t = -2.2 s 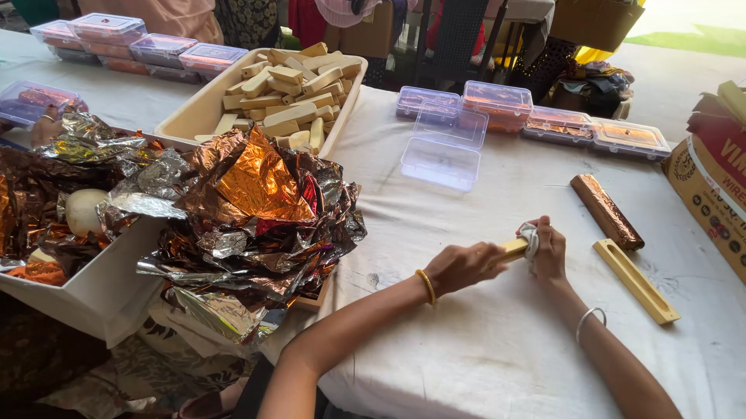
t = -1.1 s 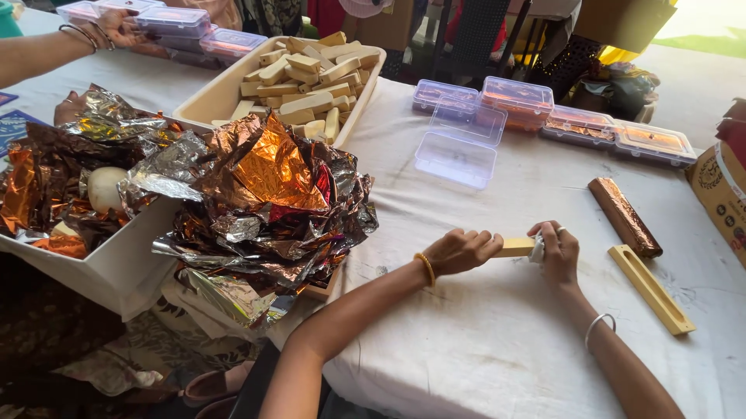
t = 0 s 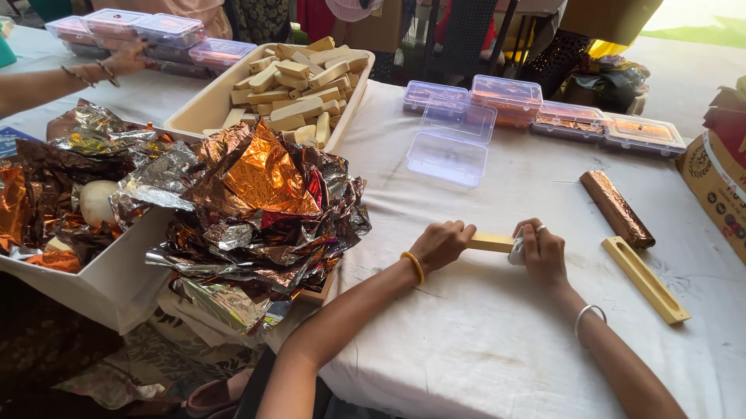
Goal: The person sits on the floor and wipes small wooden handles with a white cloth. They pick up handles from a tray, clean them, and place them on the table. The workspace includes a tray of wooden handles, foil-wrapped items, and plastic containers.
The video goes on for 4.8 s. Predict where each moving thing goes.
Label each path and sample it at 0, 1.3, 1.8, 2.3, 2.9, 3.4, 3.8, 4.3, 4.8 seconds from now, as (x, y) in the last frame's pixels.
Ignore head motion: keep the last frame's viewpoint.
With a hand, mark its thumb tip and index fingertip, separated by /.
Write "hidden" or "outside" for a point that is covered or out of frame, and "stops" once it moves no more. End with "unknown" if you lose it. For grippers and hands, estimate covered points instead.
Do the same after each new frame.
pale wooden handle: (485, 241) (490, 251) (491, 248) (492, 246) (476, 234) (473, 238) (481, 236) (472, 231) (476, 237)
white wiping cloth: (518, 248) (528, 249) (505, 257) (467, 253) (498, 236) (493, 236) (500, 243) (492, 248) (486, 231)
left hand: (467, 238)/(462, 236) (483, 253)/(497, 227) (482, 244)/(507, 232) (472, 248)/(476, 205) (472, 239)/(466, 232) (471, 241)/(463, 234) (486, 253)/(463, 243) (473, 229)/(456, 228) (487, 255)/(464, 236)
right hand: (528, 224)/(517, 233) (492, 240)/(493, 247) (508, 233)/(505, 226) (457, 262)/(459, 232) (505, 240)/(500, 221) (502, 245)/(498, 227) (511, 230)/(506, 218) (502, 245)/(491, 224) (487, 245)/(488, 223)

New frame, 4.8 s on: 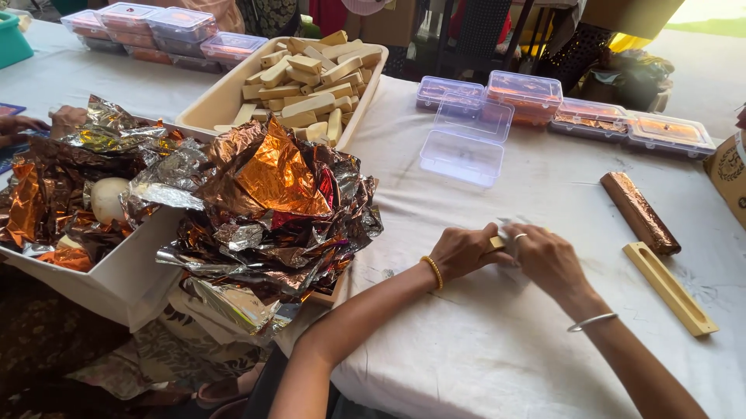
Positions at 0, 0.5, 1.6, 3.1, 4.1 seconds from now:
white wiping cloth: (511, 236) (524, 248) (524, 229) (514, 243) (538, 245)
left hand: (512, 261)/(488, 241) (506, 251)/(482, 236) (505, 240)/(483, 231) (505, 262)/(487, 241) (504, 255)/(498, 248)
right hand: (512, 250)/(513, 228) (535, 248)/(532, 226) (529, 230)/(526, 221) (512, 249)/(512, 226) (533, 250)/(531, 233)

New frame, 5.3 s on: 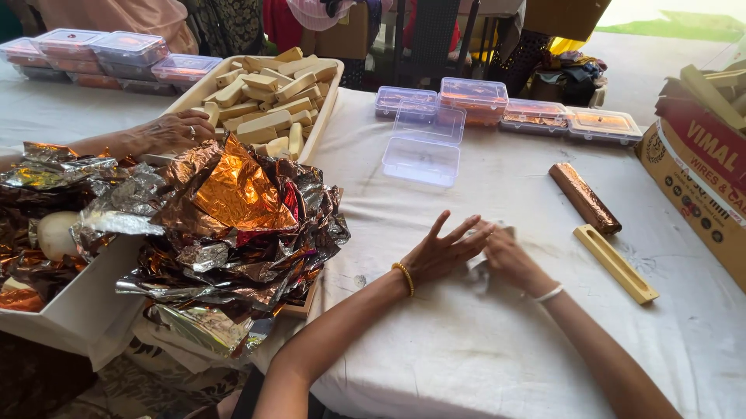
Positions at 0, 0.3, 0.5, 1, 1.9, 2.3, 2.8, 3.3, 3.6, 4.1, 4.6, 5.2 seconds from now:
pale wooden handle: (476, 243) (477, 239) (483, 244) (476, 244) (475, 236) (478, 239) (471, 239) (468, 233) (468, 235) (466, 237) (470, 233) (469, 228)
white wiping cloth: (484, 258) (485, 248) (463, 273) (490, 241) (507, 232) (504, 237) (501, 237) (498, 239) (495, 237) (486, 238) (504, 224) (432, 222)
left hand: (477, 256)/(491, 237) (470, 251)/(485, 237) (472, 243)/(483, 233) (471, 246)/(482, 230) (455, 235)/(469, 223) (464, 240)/(478, 227) (449, 238)/(467, 225) (447, 234)/(461, 221) (447, 236)/(459, 224) (449, 240)/(450, 231) (455, 237)/(446, 231) (450, 232)/(442, 227)
right hand: (485, 243)/(474, 231) (493, 243)/(480, 226) (467, 262)/(452, 246) (478, 249)/(466, 238) (521, 220)/(507, 214) (516, 221)/(503, 220) (513, 224)/(504, 218) (505, 229)/(497, 217) (505, 224)/(498, 217) (490, 234)/(486, 216) (482, 241)/(492, 206) (440, 234)/(436, 211)

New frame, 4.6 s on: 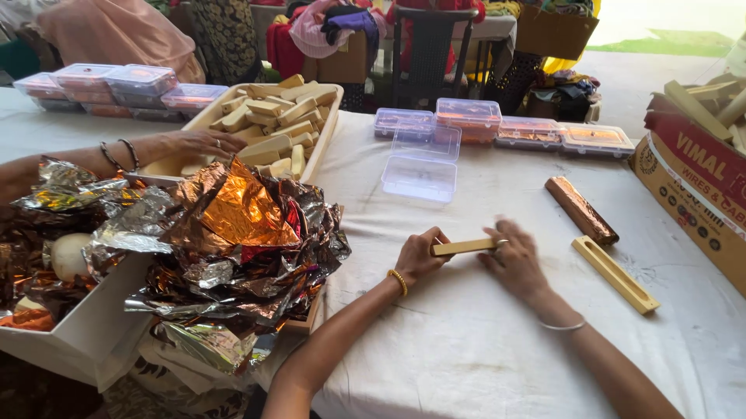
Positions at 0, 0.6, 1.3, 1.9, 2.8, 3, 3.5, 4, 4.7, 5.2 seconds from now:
pale wooden handle: (466, 246) (465, 241) (455, 230) (459, 237) (465, 238) (467, 236) (456, 232) (454, 234) (457, 232) (464, 231)
white wiping cloth: (499, 236) (429, 235) (483, 229) (476, 242) (497, 246) (446, 241) (486, 236) (473, 237) (473, 237) (447, 231)
left hand: (452, 250)/(443, 244) (448, 246)/(439, 241) (451, 241)/(445, 233) (445, 235)/(446, 235) (449, 248)/(440, 213) (442, 245)/(433, 207) (443, 245)/(432, 205) (441, 247)/(429, 207) (441, 239)/(437, 218) (441, 242)/(442, 226)
right hand: (479, 253)/(487, 218) (437, 247)/(433, 225) (481, 235)/(476, 216) (471, 241)/(466, 224) (495, 237)/(486, 227) (455, 241)/(443, 221) (483, 233)/(479, 221) (469, 235)/(461, 220) (471, 234)/(465, 226) (454, 247)/(452, 237)

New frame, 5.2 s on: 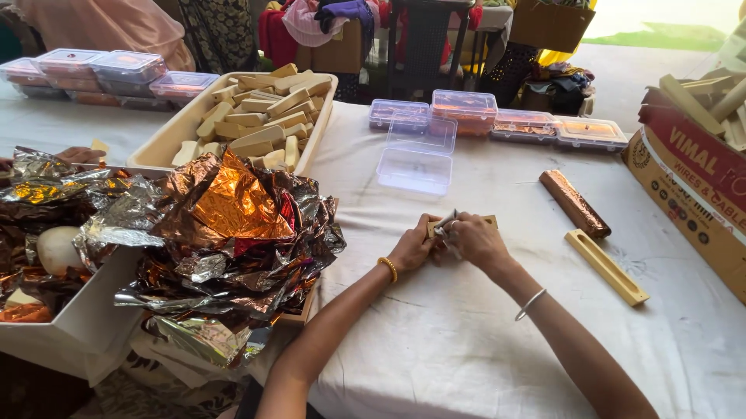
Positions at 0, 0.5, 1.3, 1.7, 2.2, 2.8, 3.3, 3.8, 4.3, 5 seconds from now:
pale wooden handle: (462, 226) (454, 227) (462, 231) (450, 230) (450, 231) (450, 238) (464, 246) (466, 241) (468, 232) (459, 230)
white wiping cloth: (444, 226) (464, 218) (485, 224) (470, 222) (465, 222) (459, 232) (478, 234) (488, 230) (487, 217) (462, 221)
left hand: (438, 237)/(439, 221) (442, 236)/(440, 226) (445, 238)/(442, 227) (441, 235)/(440, 223) (441, 237)/(441, 225) (448, 247)/(446, 228) (452, 264)/(460, 233) (453, 257)/(453, 233) (451, 239)/(443, 246) (444, 235)/(438, 238)
right hand: (452, 242)/(449, 232) (466, 233)/(459, 233) (487, 248)/(483, 226) (446, 255)/(446, 232) (440, 262)/(442, 240) (447, 263)/(446, 241) (479, 248)/(471, 238) (491, 246)/(486, 228) (502, 241)/(488, 220) (435, 249)/(431, 225)

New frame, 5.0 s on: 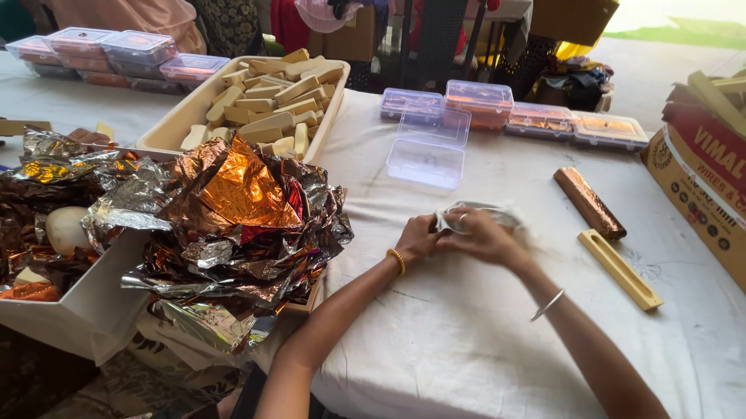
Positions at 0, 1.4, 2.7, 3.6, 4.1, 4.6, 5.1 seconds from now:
white wiping cloth: (472, 215) (492, 209) (492, 231) (495, 210) (503, 221) (481, 213) (496, 212)
left hand: (452, 229)/(447, 232) (451, 225)/(439, 231) (450, 232)/(446, 209) (452, 235)/(447, 206) (452, 233)/(449, 206) (446, 231)/(447, 205) (453, 234)/(451, 213)
right hand: (443, 243)/(440, 219) (506, 212)/(508, 210) (494, 220)/(488, 212) (470, 229)/(461, 211) (502, 220)/(497, 215) (451, 231)/(438, 209) (499, 219)/(487, 210)

